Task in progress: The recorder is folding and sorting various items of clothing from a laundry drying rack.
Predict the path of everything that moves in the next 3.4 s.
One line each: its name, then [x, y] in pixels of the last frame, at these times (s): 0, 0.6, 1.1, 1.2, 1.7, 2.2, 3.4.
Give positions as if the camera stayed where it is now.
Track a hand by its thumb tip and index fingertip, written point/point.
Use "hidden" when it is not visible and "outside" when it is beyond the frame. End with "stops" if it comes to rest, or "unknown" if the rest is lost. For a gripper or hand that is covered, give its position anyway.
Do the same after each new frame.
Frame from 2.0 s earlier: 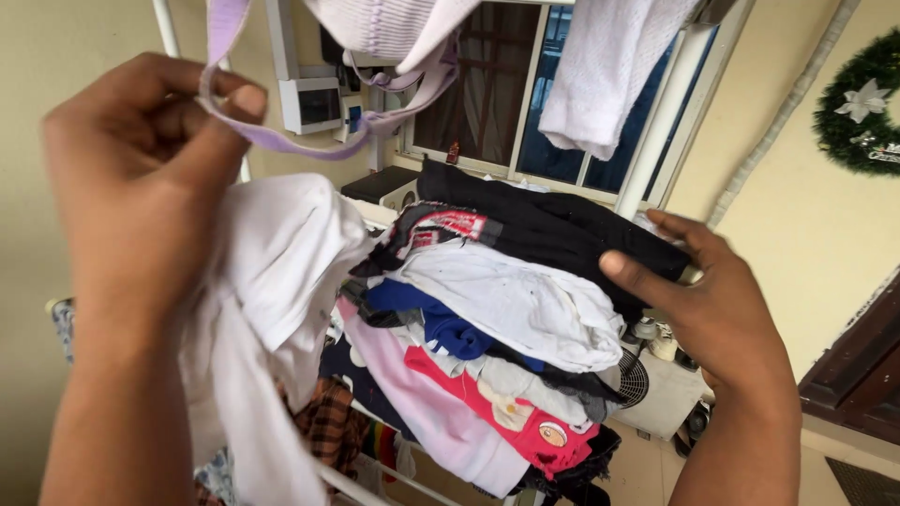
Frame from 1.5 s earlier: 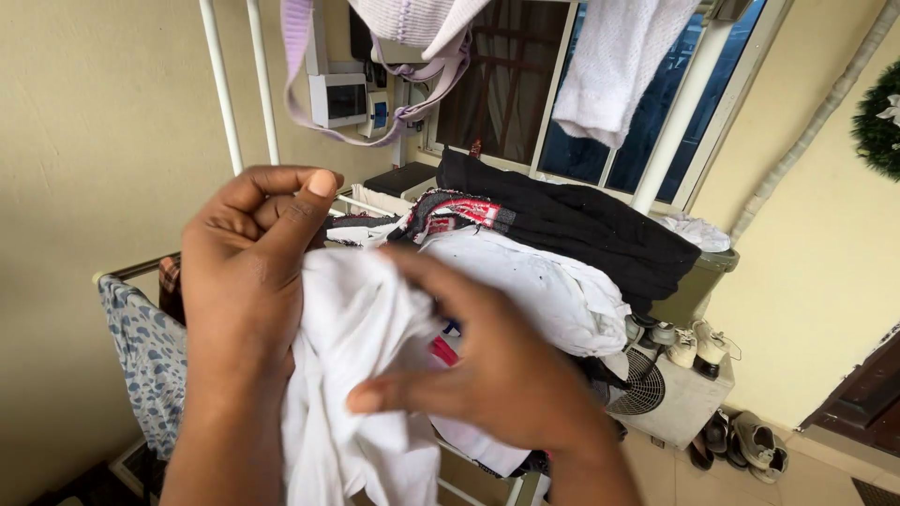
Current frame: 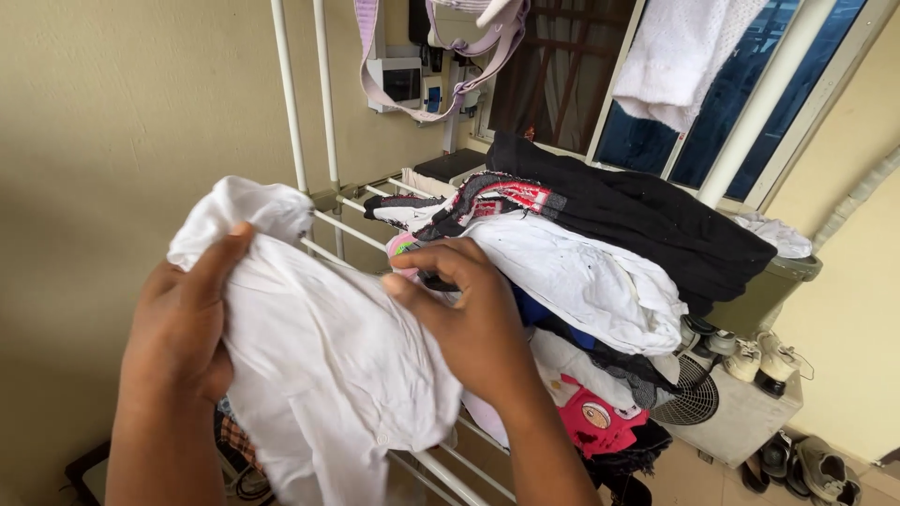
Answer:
white garment: [323, 351] [343, 350] [350, 332] [337, 330] [285, 340] [249, 313] [273, 339]
left hand: [247, 231]/[260, 235] [311, 297]/[311, 239] [267, 263]/[304, 250] [260, 263]/[296, 250] [233, 249]/[253, 242] [168, 227]/[224, 218] [86, 268]/[101, 234]
right hand: [398, 281]/[398, 270] [406, 263]/[402, 260] [405, 255]/[405, 242] [399, 254]/[401, 243] [352, 294]/[369, 246] [356, 298]/[365, 334] [425, 234]/[411, 214]

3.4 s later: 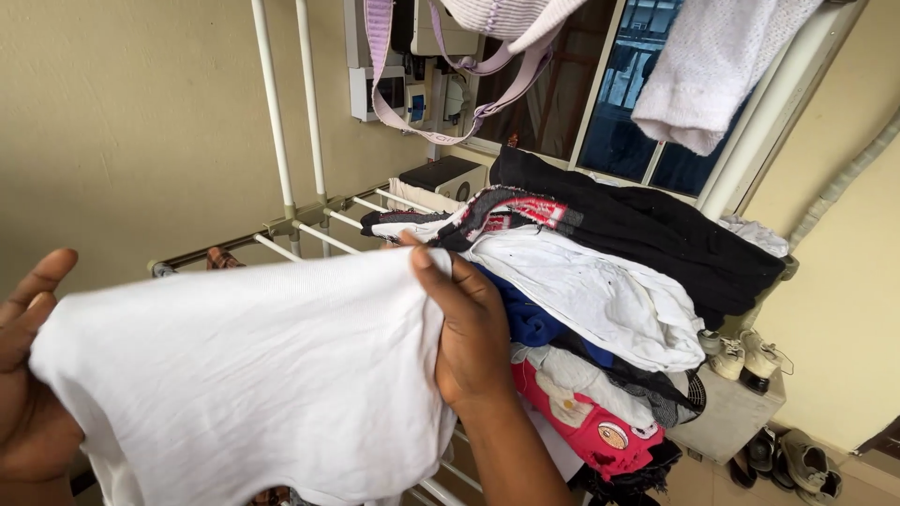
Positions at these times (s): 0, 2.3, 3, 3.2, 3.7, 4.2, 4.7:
white garment: [260, 372] [149, 327] [186, 259] [195, 238] [176, 257] [205, 258] [241, 279]
left hand: [56, 306]/[72, 268] [14, 265]/[24, 253] [123, 245]/[134, 246] [142, 238]/[194, 260] [144, 223]/[182, 222] [168, 268]/[203, 254] [253, 331]/[252, 286]
right hand: [416, 261]/[401, 239] [124, 391]/[157, 330] [167, 270]/[191, 248] [174, 247]/[204, 228] [166, 308]/[209, 266] [252, 305]/[256, 282] [279, 286]/[274, 263]

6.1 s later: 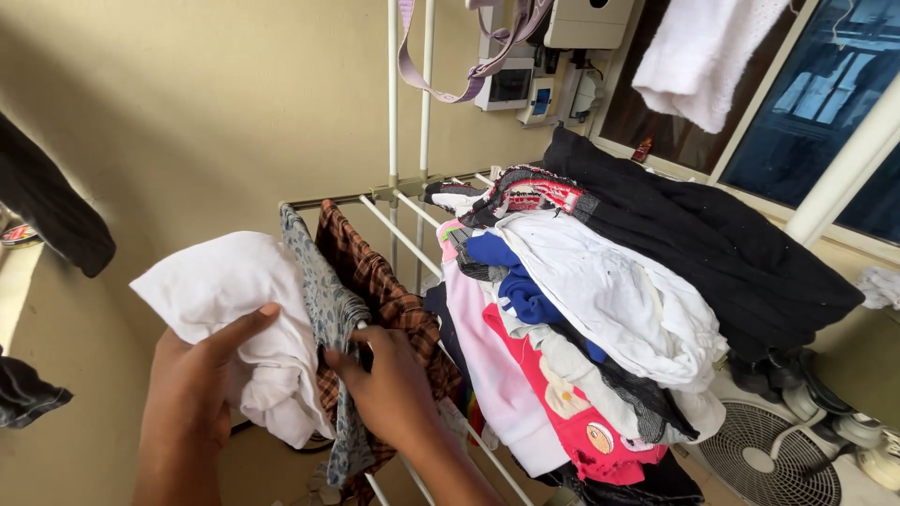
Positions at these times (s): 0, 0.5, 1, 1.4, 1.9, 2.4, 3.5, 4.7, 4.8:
white garment: [246, 323] [267, 287] [266, 250] [283, 235] [295, 234] [290, 232] [233, 197] [224, 223] [222, 229]
orange plaid garment: [387, 309] [358, 289] [361, 289] [361, 282] [358, 263] [348, 226] [383, 281] stops
grey garment with blue hearts: [335, 337] [361, 360] [361, 360] [361, 360] [361, 360] [361, 360] [350, 333] [336, 320] [336, 318]
left hand: [269, 313]/[254, 287] [283, 279]/[274, 262] [280, 242]/[275, 226] [296, 230]/[291, 218] [305, 225]/[305, 223] [297, 223]/[296, 223] [246, 192]/[239, 190] [234, 217]/[228, 208] [235, 222]/[229, 214]
right hand: [332, 351]/[354, 332] [366, 333]/[391, 306] [387, 298]/[390, 303] [374, 276]/[374, 277] [362, 251]/[362, 262] [360, 229]/[363, 233] [339, 335]/[363, 330] [293, 237]/[298, 220] [290, 249]/[286, 236]

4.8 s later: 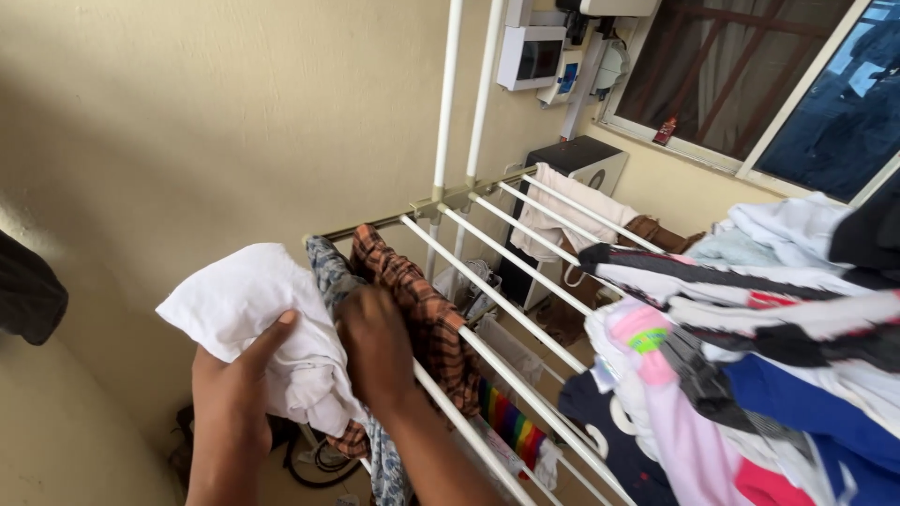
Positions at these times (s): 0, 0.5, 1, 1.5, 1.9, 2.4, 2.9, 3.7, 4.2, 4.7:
white garment: [267, 326] [362, 454] outside outside outside outside [473, 491] [467, 499] stops
grey garment with blue hearts: [359, 358] [361, 329] stops
rainbow-striped and white underwear bunch: [509, 429] [509, 429] [509, 429] [509, 429] [509, 429] [533, 445] [532, 434] [544, 450] [545, 446] [550, 436]
left hand: [291, 318]/[269, 295] [368, 446]/[355, 422] outside outside outside outside/[465, 503] [474, 487]/[466, 475] [472, 494]/[457, 480] stops
right hand: [348, 326]/[341, 307] [392, 466]/[397, 448] outside/[450, 492] outside/[509, 492] [527, 505]/[529, 490] [520, 495]/[527, 480] [538, 477]/[539, 456] [561, 455]/[590, 449] [560, 448]/[570, 439] [579, 439]/[583, 427]

